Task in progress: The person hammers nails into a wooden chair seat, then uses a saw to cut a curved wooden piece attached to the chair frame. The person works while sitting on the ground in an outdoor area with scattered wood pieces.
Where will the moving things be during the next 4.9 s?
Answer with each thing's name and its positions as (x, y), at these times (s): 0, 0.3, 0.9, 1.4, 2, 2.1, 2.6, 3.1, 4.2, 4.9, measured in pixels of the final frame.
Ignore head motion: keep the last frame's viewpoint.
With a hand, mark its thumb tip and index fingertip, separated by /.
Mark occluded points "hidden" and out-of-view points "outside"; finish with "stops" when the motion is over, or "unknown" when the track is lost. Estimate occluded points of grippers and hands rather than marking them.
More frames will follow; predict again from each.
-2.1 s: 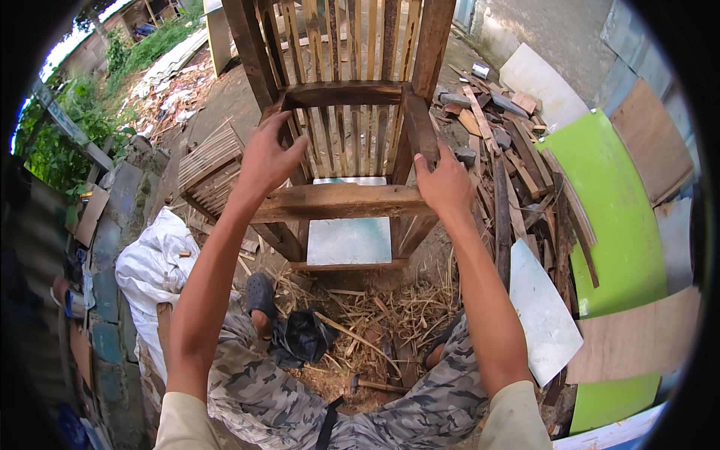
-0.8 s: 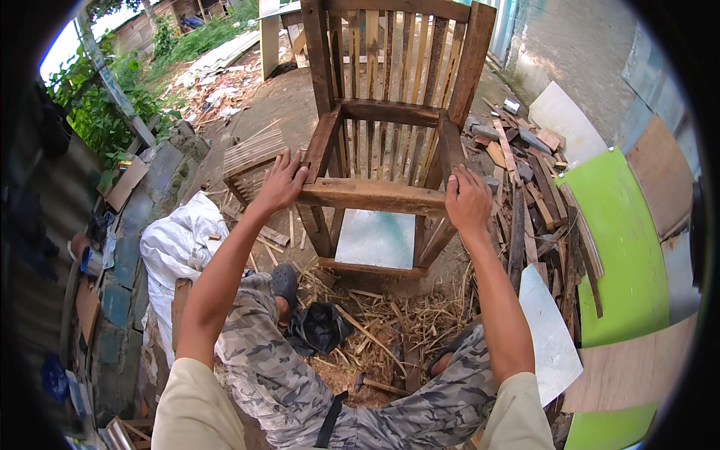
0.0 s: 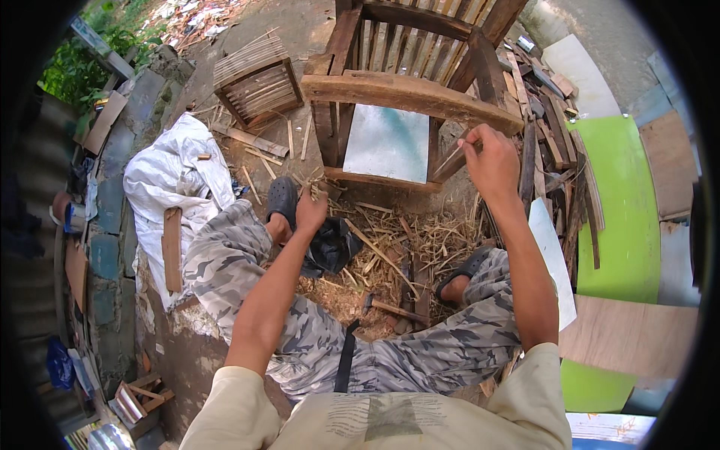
long split bamboo piece: (528, 169) (528, 169) (528, 169) (528, 169) (521, 206) (522, 202) (519, 202) (477, 226) (486, 231) (490, 112)
left hand: (327, 193)/(309, 184) (337, 247)/(322, 223) (341, 261)/(343, 247) (379, 266)/(378, 244) (389, 269)/(387, 247) (403, 266)/(400, 244) (427, 274)/(421, 273) (407, 262)/(400, 257) (359, 255)/(383, 201) (370, 73)/(354, 47)
right hand: (466, 142)/(475, 141) (467, 171)/(477, 176) (498, 213)/(502, 211) (522, 269)/(525, 273) (476, 288)/(492, 288) (485, 277)/(482, 276) (507, 251)/(480, 243) (419, 283)/(406, 266) (526, 242)/(509, 234) (543, 125)/(536, 141)

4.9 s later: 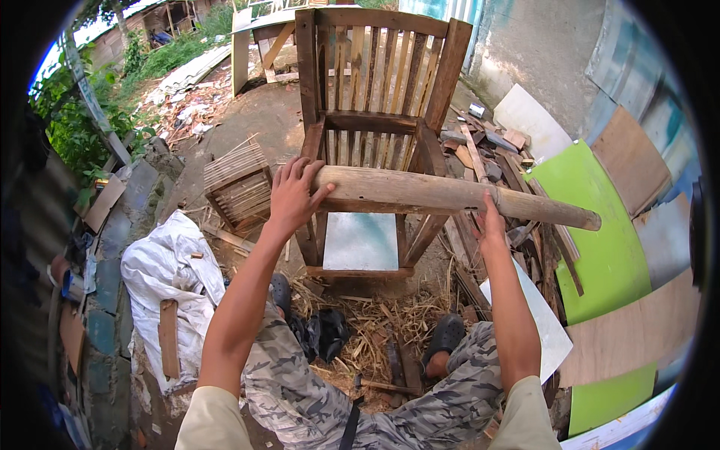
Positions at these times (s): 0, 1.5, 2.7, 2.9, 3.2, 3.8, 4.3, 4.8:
long split bamboo piece: (444, 193) (428, 184) (423, 192) (423, 191) (422, 172) (417, 180) (426, 190) (423, 192)
left hand: (333, 185)/(319, 163) (281, 169)/(289, 177) (277, 178)/(279, 177) (279, 176)/(281, 176) (291, 154)/(289, 162) (282, 166)/(281, 173) (278, 172)/(277, 176) (276, 174)/(278, 181)
right hand: (488, 192)/(488, 206) (454, 184)/(467, 161) (439, 206)/(450, 168) (441, 206)/(450, 170) (442, 185)/(448, 155) (444, 193)/(449, 161) (443, 204)/(451, 166) (442, 206)/(452, 168)

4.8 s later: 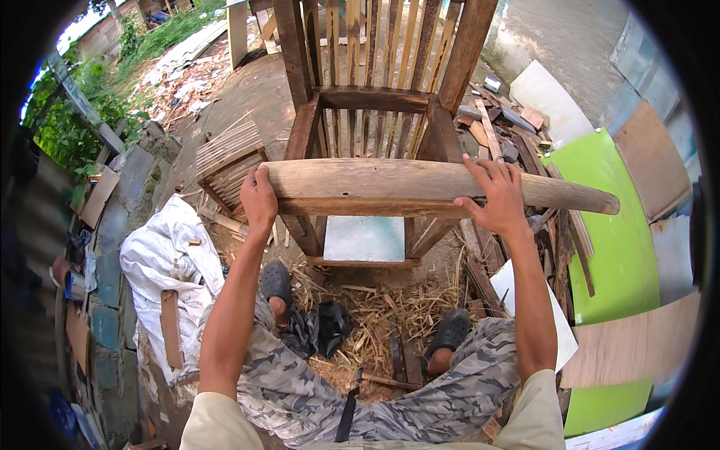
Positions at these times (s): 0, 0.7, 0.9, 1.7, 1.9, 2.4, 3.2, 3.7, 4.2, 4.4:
long split bamboo piece: (433, 181) (433, 178) (439, 177) (453, 178) (452, 181) (450, 179) (431, 178) (440, 178) (444, 181) (443, 183)
left hand: (261, 165)/(265, 169) (259, 165)/(271, 168) (260, 161)/(270, 151) (251, 165)/(262, 161) (251, 165)/(263, 160) (262, 154)/(267, 154) (268, 153)/(269, 156) (408, 159)/(379, 152) (404, 208)/(383, 150) (395, 206)/(385, 147)
right hand: (455, 202)/(468, 157) (487, 180)/(501, 153) (540, 172)/(549, 182) (496, 175)/(487, 167) (499, 178)/(488, 168) (486, 193)/(497, 201) (436, 198)/(444, 170) (435, 197)/(443, 170) (445, 202)/(442, 173) (459, 216)/(460, 189)

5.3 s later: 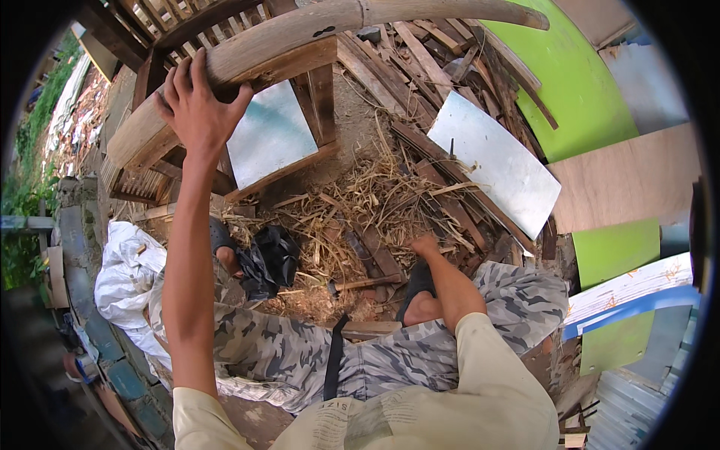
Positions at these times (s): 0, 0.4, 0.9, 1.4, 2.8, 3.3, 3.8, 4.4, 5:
hand saw with wooden handle: hidden hidden (418, 191) (501, 143) (501, 108) (480, 115) (359, 89) (327, 78) (310, 76)
left hand: (244, 85)/(206, 49) (233, 92)/(194, 56) (240, 90)/(198, 55) (260, 88)/(218, 49) (284, 43)/(238, 53) (293, 36)/(264, 20) (301, 32)/(275, 27) (303, 49)/(273, 19) (304, 52)/(273, 21)
right hand: (409, 243)/(423, 235) (444, 252)/(451, 258) (444, 224)/(447, 226) (533, 151)/(540, 148) (563, 178)/(520, 180) (475, 194)/(485, 183) (408, 177)/(392, 166) (351, 134)/(347, 158) (331, 122)/(334, 139)

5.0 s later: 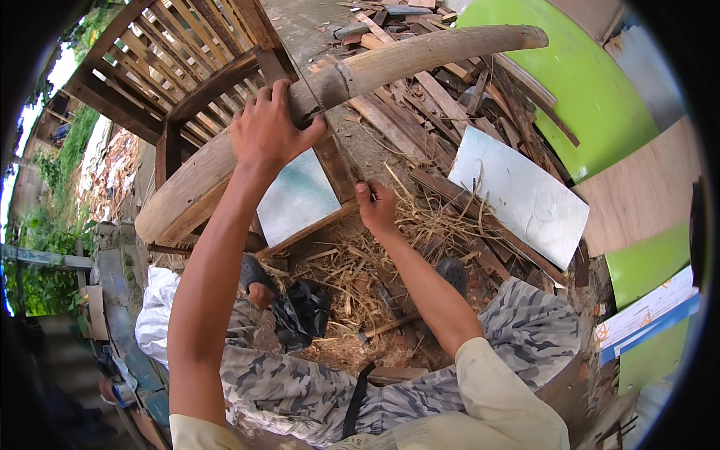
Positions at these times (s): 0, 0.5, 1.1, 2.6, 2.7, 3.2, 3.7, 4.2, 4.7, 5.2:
long split bamboo piece: (309, 94) (310, 93) (310, 95) (313, 96) (310, 97) (313, 95) (311, 100) (301, 99) (402, 242) (385, 277)
hand saw with wooden handle: (332, 135) (330, 122) (334, 116) (368, 137) (370, 145) (427, 120) (454, 69) (493, 56) (442, 98) (396, 153)
left hand: (317, 118)/(282, 87) (318, 117)/(282, 88) (319, 117)/(280, 90) (329, 114)/(289, 93) (329, 115)/(289, 92) (323, 140)/(295, 85) (304, 142)/(276, 106) (297, 150)/(256, 111) (383, 272)/(364, 227) (381, 294)/(373, 254)
right hand: (355, 184)/(363, 197) (357, 185)/(363, 199) (358, 182)/(361, 197) (383, 196)/(386, 216) (394, 211)/(395, 229) (467, 218)/(462, 221) (460, 171)/(458, 177) (466, 127)/(477, 130) (434, 188)/(469, 162) (421, 281)/(442, 233)

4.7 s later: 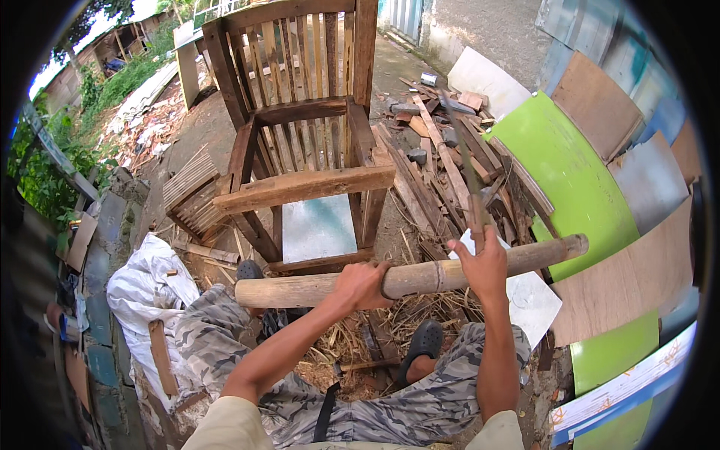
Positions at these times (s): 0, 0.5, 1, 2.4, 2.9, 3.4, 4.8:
wooden chair with slatted back: (304, 144) (304, 144) (304, 144) (314, 162) (303, 158) (302, 156) (305, 162)
long split bamboo piece: (416, 278) (390, 308) (393, 321) (473, 307) (439, 308) stops
hand saw with wooden handle: (471, 186) (425, 218) (424, 280) (459, 278) (460, 279) (437, 214) hidden
left hand: (389, 303)/(385, 265) (377, 325)/(382, 290) (379, 334)/(393, 306) (312, 253)/(318, 261) (281, 269)/(281, 277) (247, 230)/(243, 224) (257, 191)/(248, 199)
right hand: (450, 242)/(476, 233) (415, 319)/(442, 285) (420, 348)/(443, 314) (487, 330)/(492, 307) (498, 313)/(501, 305) (438, 229)/(440, 234) (370, 163)/(387, 166)

